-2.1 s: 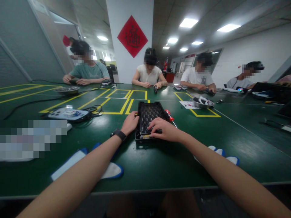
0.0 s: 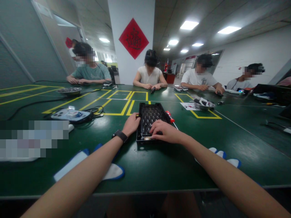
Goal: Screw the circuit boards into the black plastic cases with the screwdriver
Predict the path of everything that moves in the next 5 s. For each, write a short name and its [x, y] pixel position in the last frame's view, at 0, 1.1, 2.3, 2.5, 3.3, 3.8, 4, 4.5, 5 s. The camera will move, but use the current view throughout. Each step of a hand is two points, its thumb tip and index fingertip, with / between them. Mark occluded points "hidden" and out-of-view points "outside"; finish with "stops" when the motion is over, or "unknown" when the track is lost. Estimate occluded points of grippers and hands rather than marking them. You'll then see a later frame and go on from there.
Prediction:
left hand: [139, 117]/[140, 114] [139, 117]/[140, 114] [139, 115]/[139, 117] [140, 115]/[140, 118] [141, 115]/[136, 120] stops
right hand: [153, 139]/[153, 138] [153, 138]/[153, 137] [153, 138]/[153, 137] [153, 139]/[153, 137] [151, 132]/[151, 131] [152, 136]/[152, 135] [152, 138]/[153, 137] stops

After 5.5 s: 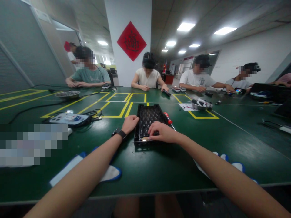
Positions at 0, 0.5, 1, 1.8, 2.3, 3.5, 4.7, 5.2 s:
left hand: [138, 119]/[135, 123] [138, 119]/[135, 123] [138, 119]/[135, 123] [138, 119]/[135, 123] [137, 119]/[135, 123] [137, 119]/[135, 123] [145, 125]/[141, 126] [147, 124]/[145, 125]
right hand: [150, 140]/[151, 139] [150, 141]/[151, 140] [150, 140]/[150, 139] [150, 140]/[148, 139] [150, 140]/[147, 139] [150, 140]/[148, 138] [150, 139]/[148, 138] [150, 130]/[149, 128]

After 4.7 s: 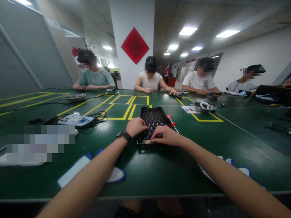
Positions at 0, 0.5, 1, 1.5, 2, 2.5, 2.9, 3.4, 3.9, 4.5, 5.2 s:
red and black screwdriver: [172, 122] [172, 122] [172, 122] [172, 122] [172, 122] [172, 122] [172, 122] [171, 120] [168, 116] [161, 108] [163, 111]
small gold circuit board: [148, 141] [154, 140] stops
left hand: [149, 127]/[144, 128] [151, 126]/[148, 127] [154, 120]/[154, 122] [141, 120]/[140, 121] [141, 120]/[140, 122] [141, 120]/[140, 122] [141, 120]/[140, 122] [140, 119]/[140, 122] [141, 119]/[140, 122] [148, 118]/[147, 120] [152, 131]/[152, 133]
right hand: [154, 142]/[152, 140] [154, 132]/[153, 130] [158, 123]/[158, 123] [162, 113]/[162, 112] [147, 139]/[145, 139] [147, 141]/[145, 141] [146, 135]/[145, 135] [170, 123]/[174, 125] unknown

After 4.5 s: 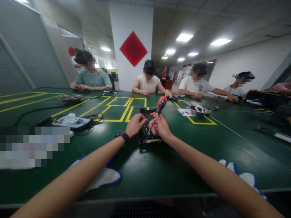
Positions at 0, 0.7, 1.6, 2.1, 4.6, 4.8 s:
left hand: [145, 120]/[144, 122] [149, 133]/[149, 135] [151, 133]/[149, 133] [151, 134]/[149, 133] unknown
right hand: [157, 113]/[152, 114] [160, 117]/[153, 114] [158, 119]/[153, 113] [158, 119]/[152, 114] [161, 115]/[155, 112] [160, 116]/[154, 113]

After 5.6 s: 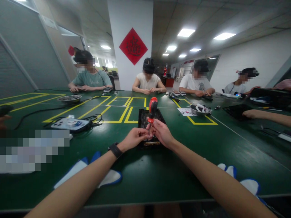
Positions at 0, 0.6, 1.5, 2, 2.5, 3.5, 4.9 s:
red and black screwdriver: [152, 115] [152, 119] stops
left hand: [151, 136]/[152, 138] [149, 138]/[150, 137] [149, 137]/[146, 137] stops

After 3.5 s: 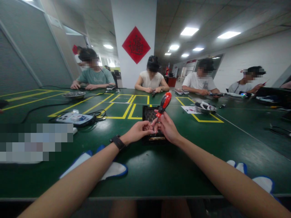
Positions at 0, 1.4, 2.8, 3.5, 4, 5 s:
red and black screwdriver: [161, 111] [161, 110] [160, 100] [181, 119] [180, 120] [178, 122]
left hand: [155, 132]/[152, 131] [156, 132]/[152, 131] [145, 122]/[139, 126] [143, 125]/[140, 131] [141, 122]/[138, 130] [142, 122]/[138, 130]
right hand: [162, 115]/[156, 111] [162, 116]/[155, 111] [162, 101]/[157, 100] [181, 124]/[184, 126] [163, 125]/[164, 123] [155, 131]/[157, 130]

